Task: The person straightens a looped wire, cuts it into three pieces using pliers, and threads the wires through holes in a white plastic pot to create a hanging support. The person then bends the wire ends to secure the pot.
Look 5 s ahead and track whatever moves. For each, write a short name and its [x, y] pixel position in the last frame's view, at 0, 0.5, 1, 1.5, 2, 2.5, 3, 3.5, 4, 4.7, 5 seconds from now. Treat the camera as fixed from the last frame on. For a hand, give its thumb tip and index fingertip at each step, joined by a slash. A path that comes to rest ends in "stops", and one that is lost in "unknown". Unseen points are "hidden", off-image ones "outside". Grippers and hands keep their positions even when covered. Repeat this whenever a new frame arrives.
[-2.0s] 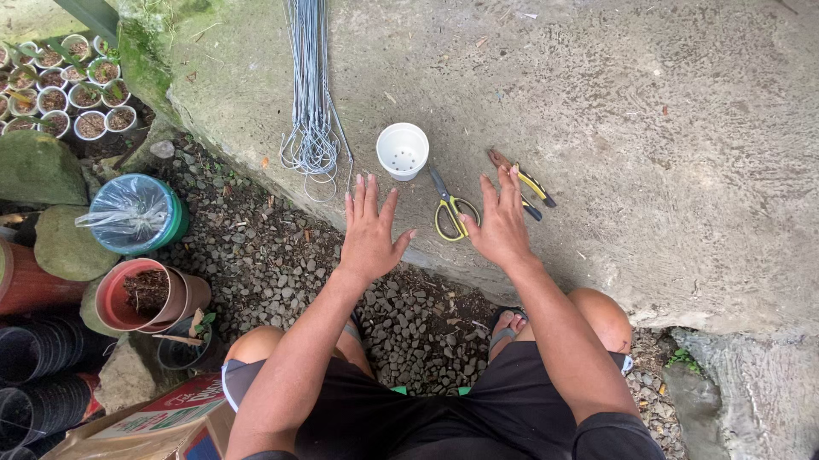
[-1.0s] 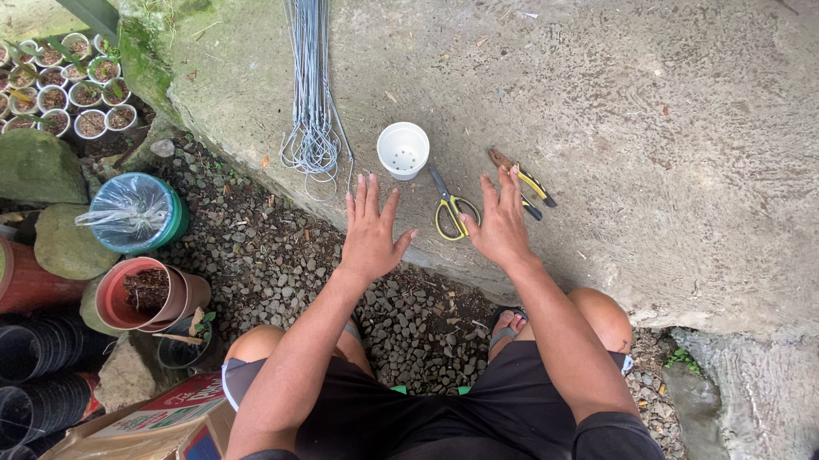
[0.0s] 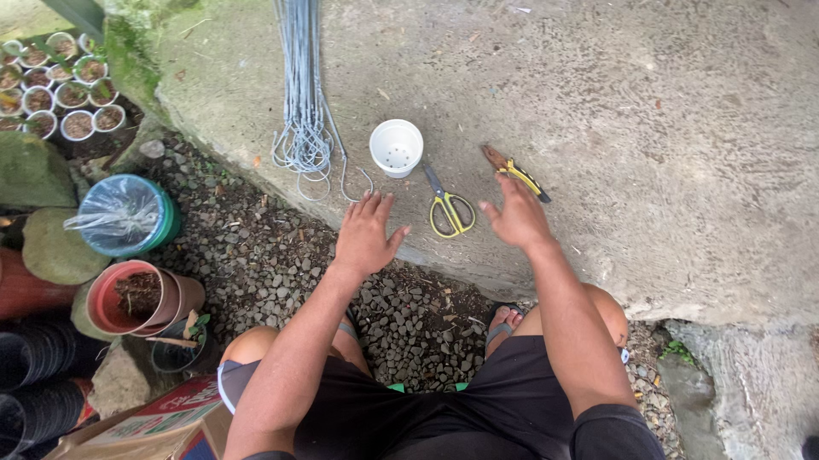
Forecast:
small white plastic pot: [395, 147] [399, 147] [373, 147] [252, 297] [265, 311] [265, 300] [258, 313] stops
yellow-handled scissors: [443, 202] [443, 202] [443, 202] [442, 198] [436, 166] stops
three-strand wire hanger with hook: [325, 100] [325, 100] [325, 100] [325, 100] [325, 100] [318, 109] [358, 168] [434, 281] [538, 316] [411, 223] [422, 232]
left hand: [412, 223]/[391, 185] [404, 132]/[354, 128] [359, 146]/[353, 132] [251, 293]/[257, 289] [257, 296]/[249, 302] [257, 289]/[260, 295] [247, 296]/[197, 303] [452, 381]/[495, 323] outside [397, 222]/[406, 158] [379, 236]/[415, 194]
right hand: [475, 202]/[498, 168] [493, 193]/[515, 163] [505, 186]/[534, 149] [438, 218]/[453, 204] [424, 178]/[437, 169] [336, 217]/[349, 196] [416, 291]/[419, 290] outside outside [405, 297]/[403, 285] [432, 293]/[419, 279]

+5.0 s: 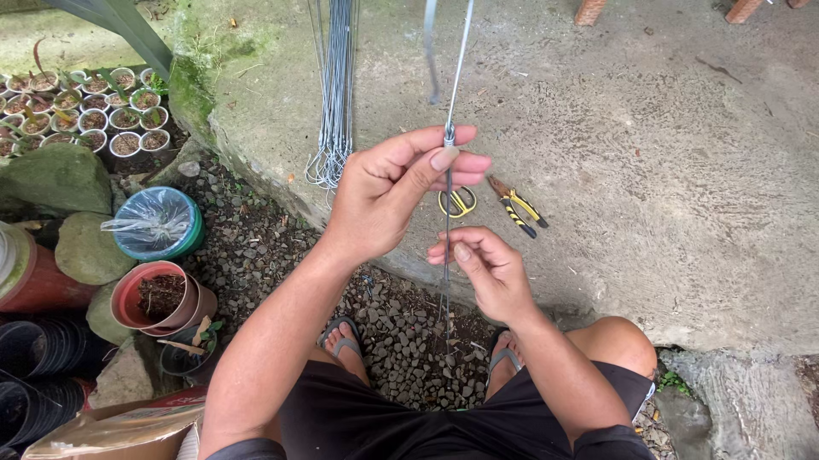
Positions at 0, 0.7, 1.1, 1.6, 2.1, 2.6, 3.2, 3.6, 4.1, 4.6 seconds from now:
three-strand wire hanger with hook: [448, 211] [428, 222] [411, 225] [427, 244] [422, 245] [418, 246] [413, 242] [407, 238] [398, 232] [358, 235]
left hand: [441, 158]/[465, 134] [425, 180]/[432, 137] [413, 175]/[420, 137] [452, 213]/[452, 182] [437, 218]/[441, 184] [427, 219]/[429, 187] [419, 210]/[421, 178] [418, 205]/[416, 178] [400, 189]/[392, 165] [339, 202]/[334, 173]
right hand: [458, 252]/[447, 241] [446, 256]/[451, 254] [441, 260]/[442, 256] [429, 266]/[435, 255] [423, 265]/[430, 259] [424, 267]/[429, 262] [423, 261]/[429, 260] [424, 254]/[430, 250] [398, 275]/[397, 256] [366, 279]/[367, 272]

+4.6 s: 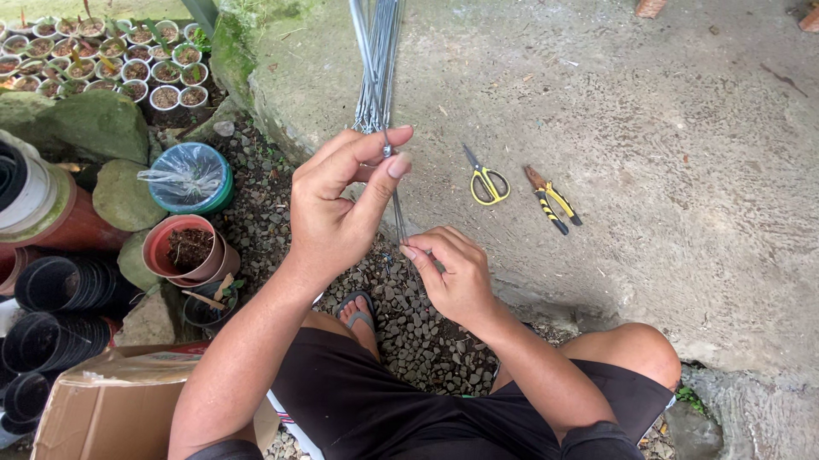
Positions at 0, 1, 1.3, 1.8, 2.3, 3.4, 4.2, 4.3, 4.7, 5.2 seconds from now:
yellow-handled scissors: [482, 175] [482, 175] [482, 175] [482, 175] [482, 175] [485, 163] [597, 195] [585, 222] stops
rusty yellow and black pliers: [548, 195] [548, 195] [548, 195] [548, 195] [548, 195] [548, 195] [548, 195] [550, 193] [555, 210] [528, 313]
three-strand wire hanger with hook: [397, 208] [370, 196] [377, 198] [489, 162] [475, 178] [457, 173] [461, 197] [462, 201] [454, 201] [458, 228]
left hand: [401, 164]/[401, 134] [349, 136]/[354, 110] [334, 63]/[334, 31] [490, 188]/[494, 161] [467, 240]/[467, 230] [460, 258]/[467, 256] [466, 278]/[473, 274] [467, 282]/[474, 277] [454, 283]/[462, 279] [459, 284]/[471, 286]
right hand: [407, 250]/[409, 244] [403, 257]/[406, 255] [439, 317]/[429, 312] [486, 291]/[473, 285] [471, 227]/[459, 223] [486, 167]/[498, 154] [537, 198]/[560, 188] [534, 193]/[554, 183] [575, 204]/[554, 218] [531, 303]/[525, 300]

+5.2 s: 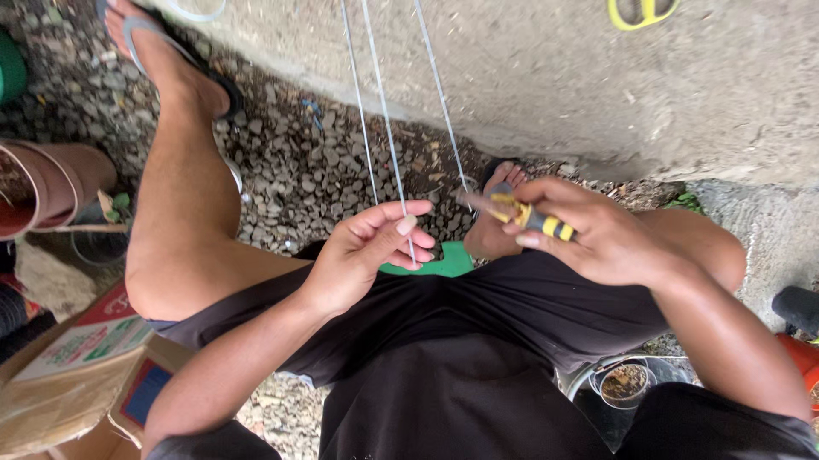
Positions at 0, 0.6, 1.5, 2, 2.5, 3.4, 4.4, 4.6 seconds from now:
rusty yellow and black pliers: [514, 213] [469, 250] [467, 251] [467, 252] [465, 251] [445, 254] [450, 232] [452, 253]
three-strand wire hanger with hook: [385, 109] [372, 129] [385, 133] [382, 133] [381, 131] [373, 133] [367, 134] [365, 134]
left hand: [402, 224]/[424, 209] [384, 218]/[401, 195] [398, 235]/[414, 204] [395, 235]/[413, 205] [395, 235]/[412, 206] [386, 235]/[400, 216] [382, 227]/[396, 210] [378, 228]/[390, 209]
right hand: [521, 242]/[511, 230] [484, 273]/[475, 257] [478, 272]/[462, 248] [480, 273]/[456, 250] [484, 273]/[482, 257] [467, 256]/[450, 229] [468, 247]/[465, 226] [467, 280]/[466, 278]

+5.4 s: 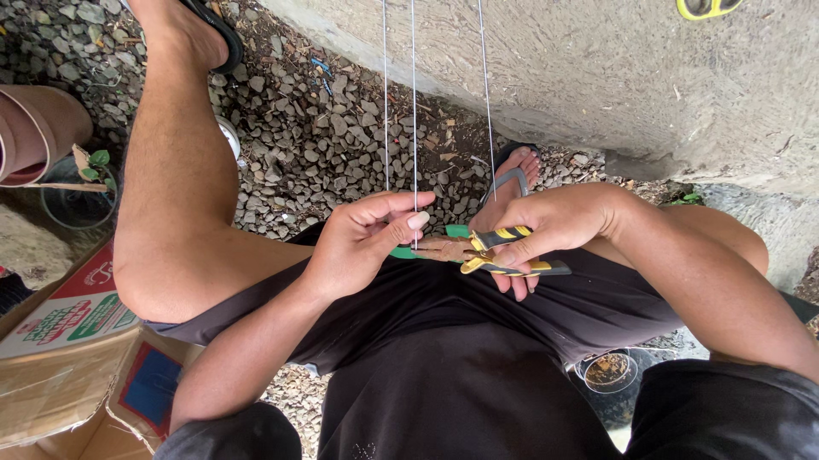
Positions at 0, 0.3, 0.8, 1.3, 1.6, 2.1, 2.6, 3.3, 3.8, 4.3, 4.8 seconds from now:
rusty yellow and black pliers: [477, 253] [477, 252] [465, 241] [467, 239] [565, 80] [598, 9] [598, 9] [598, 9] [598, 9] [597, 3] [589, 42]
three-strand wire hanger with hook: [415, 109] [416, 108] [418, 109] [408, 109] [403, 101] [395, 88] [393, 81] [492, 67] [438, 72] [432, 84] [432, 84]
left hand: [416, 222]/[429, 198] [416, 221]/[429, 199] [416, 218]/[430, 200] [414, 207]/[424, 187] [403, 198]/[417, 179] [397, 196]/[412, 179] [391, 186]/[409, 175] [384, 146]/[373, 118] [451, 146]/[462, 142] [437, 176]/[453, 156] [440, 187]/[457, 167]
right hand: [495, 260]/[505, 277] [490, 267]/[510, 278] [473, 269]/[491, 259] [482, 269]/[486, 257] [562, 114]/[578, 118] [505, 126]/[545, 103] [416, 142]/[379, 155] [487, 143]/[481, 161] [485, 161]/[470, 166] [573, 17]/outside [568, 86]/[630, 33]

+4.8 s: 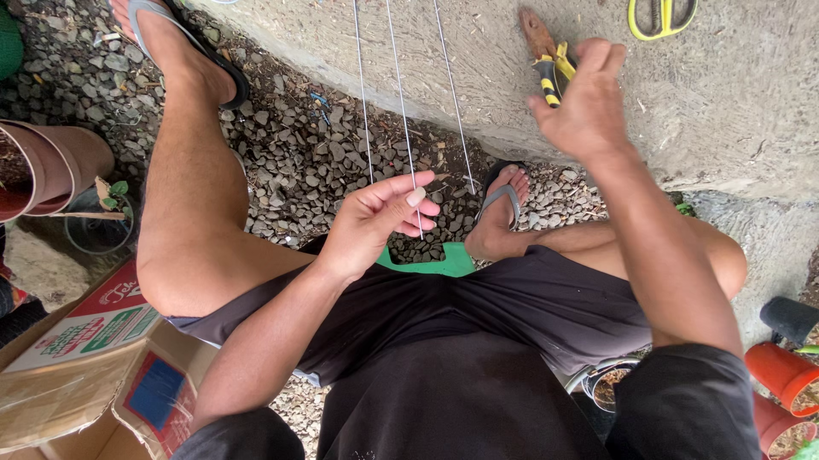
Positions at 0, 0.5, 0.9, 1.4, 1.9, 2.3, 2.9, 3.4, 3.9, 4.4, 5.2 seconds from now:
rusty yellow and black pliers: [552, 64] [505, 226] [485, 244] [481, 245] [482, 246] [482, 247] [476, 242] [481, 234] [485, 228] [468, 248] [465, 245]
three-strand wire hanger with hook: [403, 105] [403, 109] [406, 129] [407, 134] [408, 132] [409, 130] [409, 124] [409, 120] [402, 123] [390, 122] [389, 119]
left hand: [415, 195]/[432, 178] [419, 209]/[435, 195] [417, 216]/[434, 203] [418, 218]/[434, 206] [417, 217]/[433, 207] [418, 219]/[434, 209] [419, 218]/[433, 205] [419, 218]/[433, 210] [417, 219]/[430, 209] [403, 219]/[417, 208] [402, 220]/[415, 209]
right hand: [535, 103]/[585, 54] [514, 259]/[507, 239] [498, 274]/[486, 251] [494, 272]/[483, 249] [496, 274]/[480, 250] [501, 274]/[502, 251] [503, 256]/[478, 221] [501, 220]/[496, 197] [505, 233]/[504, 220] [484, 261]/[492, 278] [476, 252]/[491, 271]

